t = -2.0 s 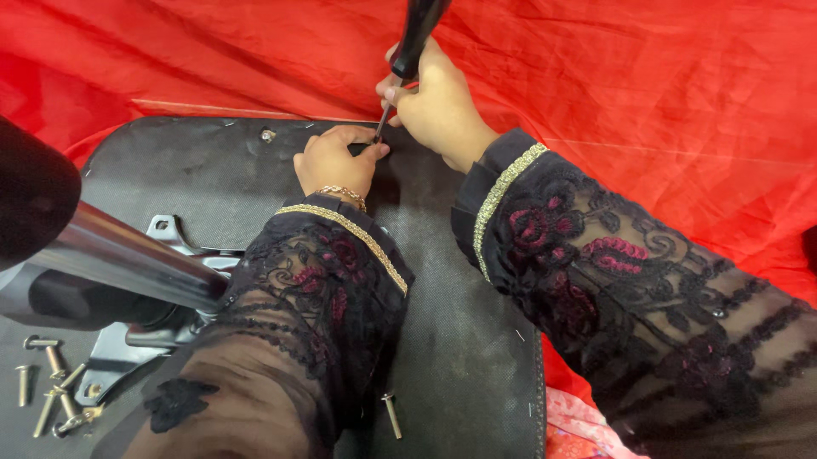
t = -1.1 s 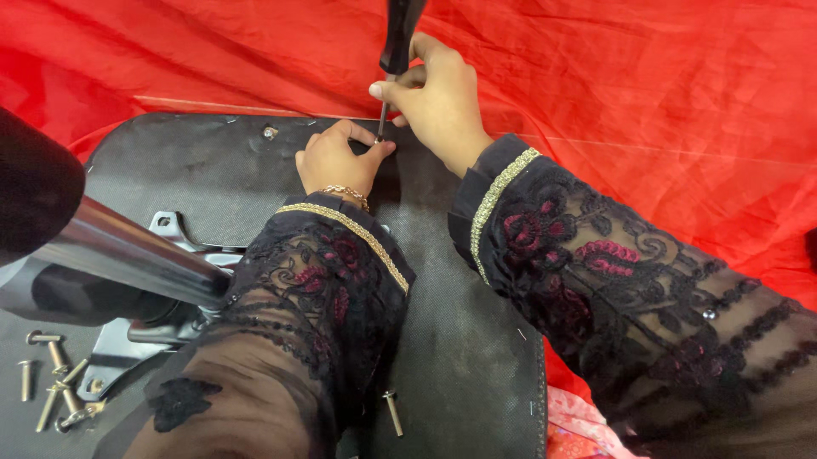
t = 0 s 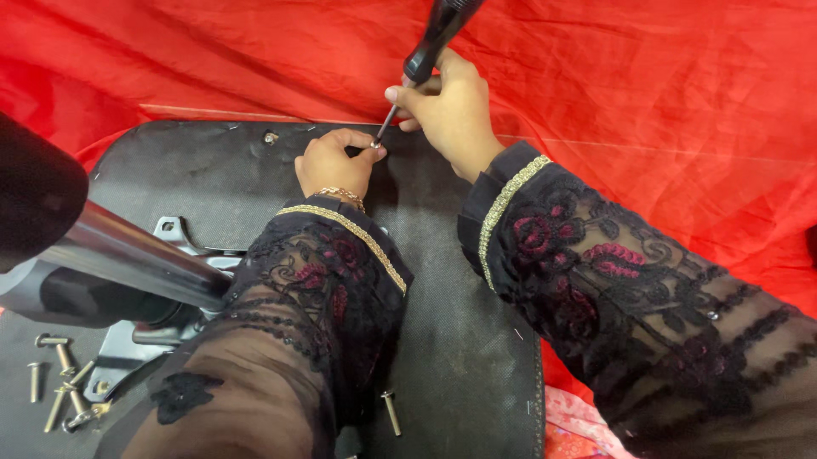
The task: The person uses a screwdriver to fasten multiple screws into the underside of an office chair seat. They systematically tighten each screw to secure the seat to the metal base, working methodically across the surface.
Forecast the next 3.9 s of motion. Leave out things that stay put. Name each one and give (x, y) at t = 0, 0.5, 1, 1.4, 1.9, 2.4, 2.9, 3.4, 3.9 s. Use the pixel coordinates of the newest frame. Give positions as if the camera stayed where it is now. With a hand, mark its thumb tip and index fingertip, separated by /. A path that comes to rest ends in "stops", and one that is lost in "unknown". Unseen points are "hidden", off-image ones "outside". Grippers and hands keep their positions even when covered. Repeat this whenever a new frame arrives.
black-handled screwdriver: (423, 60) (410, 63) (437, 55) (492, 59) (496, 135) (477, 194) (468, 234) (352, 386) outside
silver screw: (374, 145) (376, 148) (357, 137) (353, 148) (363, 251) (383, 415) (369, 451) outside outside
left hand: (381, 151)/(373, 148) (387, 150)/(376, 145) (373, 136)/(364, 136) (364, 151)/(349, 140) (357, 254)/(366, 240) (377, 419)/(379, 398) (360, 451)/(364, 416) outside outside/(41, 443)
right hand: (392, 89)/(410, 78) (381, 95)/(402, 73) (399, 82)/(418, 76) (430, 95)/(448, 92) (430, 178)/(445, 168) (400, 246)/(418, 231) (386, 303)/(406, 259) outside/(275, 456) outside

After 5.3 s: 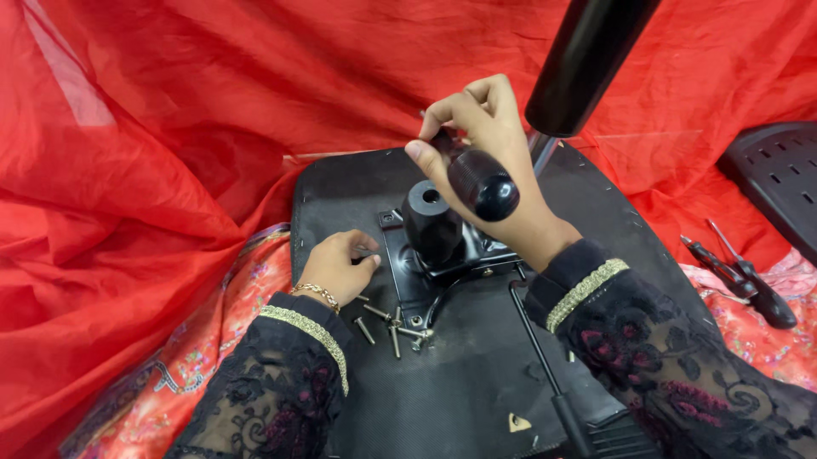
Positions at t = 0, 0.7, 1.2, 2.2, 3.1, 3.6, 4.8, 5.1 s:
black-handled screwdriver: (462, 166) (445, 108) (442, 106) (440, 103) (426, 98) (426, 98) (438, 110) (440, 111)
left hand: (376, 258)/(371, 248) (389, 216)/(392, 203) (414, 198)/(404, 170) (419, 198)/(412, 165) (421, 198)/(412, 167) (421, 198)/(412, 166) (415, 175)/(412, 170) (412, 174)/(414, 168)
right hand: (415, 152)/(433, 137) (421, 127)/(430, 114) (420, 119)/(430, 112) (418, 113)/(429, 107) (412, 115)/(424, 104) (412, 116)/(417, 107) (424, 125)/(429, 109) (420, 119)/(438, 103)

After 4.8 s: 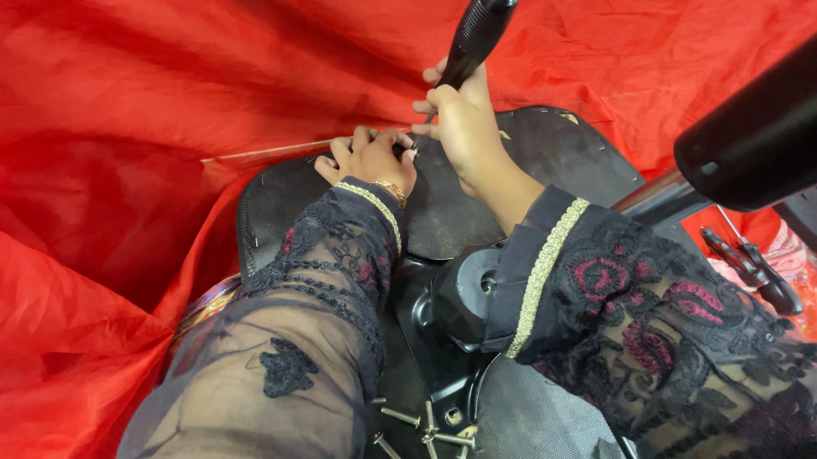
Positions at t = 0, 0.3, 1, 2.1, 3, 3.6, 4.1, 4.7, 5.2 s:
black-handled screwdriver: (457, 69) (462, 70) (456, 74) (462, 78) (478, 84) (464, 79) (447, 75) (453, 74) (463, 77)
right hand: (436, 93)/(441, 64) (431, 84)/(455, 57) (440, 89)/(455, 53) (435, 87)/(458, 62) (447, 93)/(469, 71) (437, 89)/(454, 68) (425, 81)/(448, 65) (435, 87)/(447, 66) (441, 85)/(459, 67)

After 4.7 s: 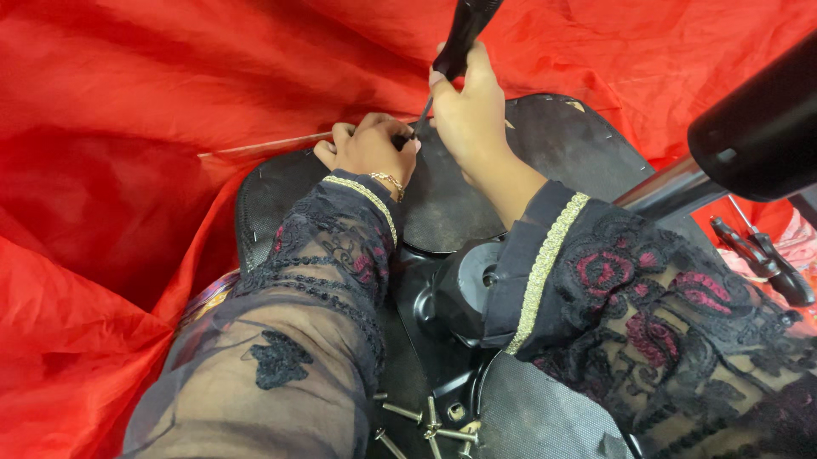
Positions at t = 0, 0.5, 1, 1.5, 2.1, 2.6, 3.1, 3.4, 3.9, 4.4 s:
black-handled screwdriver: (451, 59) (462, 62) (439, 60) (455, 61) (463, 59) (465, 58) (467, 59) (457, 53) (457, 51) (468, 53)
right hand: (433, 74)/(444, 51) (439, 71)/(457, 51) (421, 78)/(442, 48) (423, 75)/(446, 54) (435, 62)/(459, 48) (438, 59)/(460, 43) (439, 62)/(466, 39) (439, 58)/(455, 28) (442, 57)/(452, 28) (440, 67)/(470, 40)

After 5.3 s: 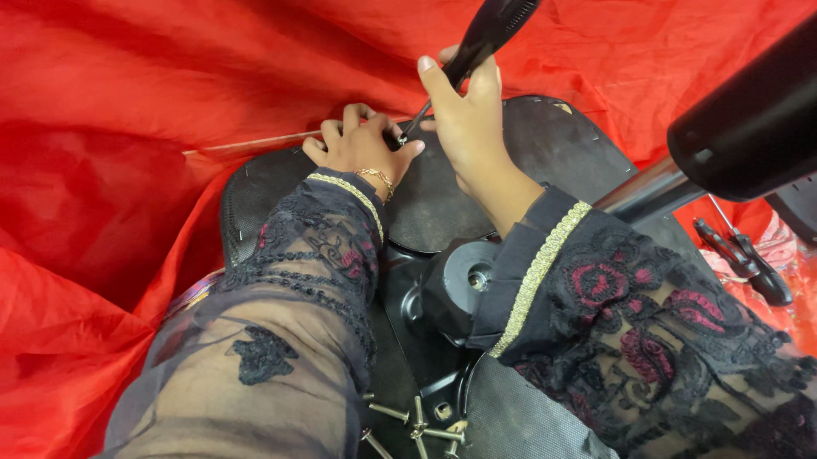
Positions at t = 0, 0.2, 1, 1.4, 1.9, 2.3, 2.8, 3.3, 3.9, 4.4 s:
black-handled screwdriver: (461, 64) (454, 61) (460, 60) (457, 59) (464, 53) (469, 59) (464, 62) (440, 57) (431, 54) (463, 62)
right hand: (427, 68)/(445, 62) (431, 67)/(452, 52) (450, 62)/(462, 30) (441, 64)/(460, 41) (445, 55)/(466, 41) (440, 59)/(457, 50) (430, 69)/(451, 52) (427, 69)/(429, 48) (416, 74)/(426, 48) (438, 64)/(445, 53)

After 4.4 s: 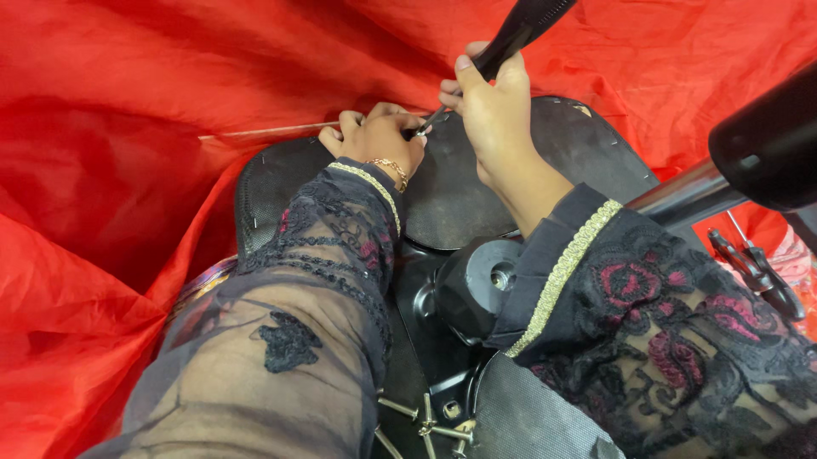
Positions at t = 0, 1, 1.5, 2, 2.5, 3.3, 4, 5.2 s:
black-handled screwdriver: (489, 60) (489, 52) (478, 49) (487, 48) (482, 47) (471, 48) (462, 48) (485, 55)
right hand: (464, 60)/(471, 49) (462, 49)/(482, 34) (449, 50)/(471, 31) (462, 42)/(475, 33) (449, 39)/(463, 45) (449, 57)/(467, 35) (444, 76)/(446, 61) (452, 90)/(455, 77)

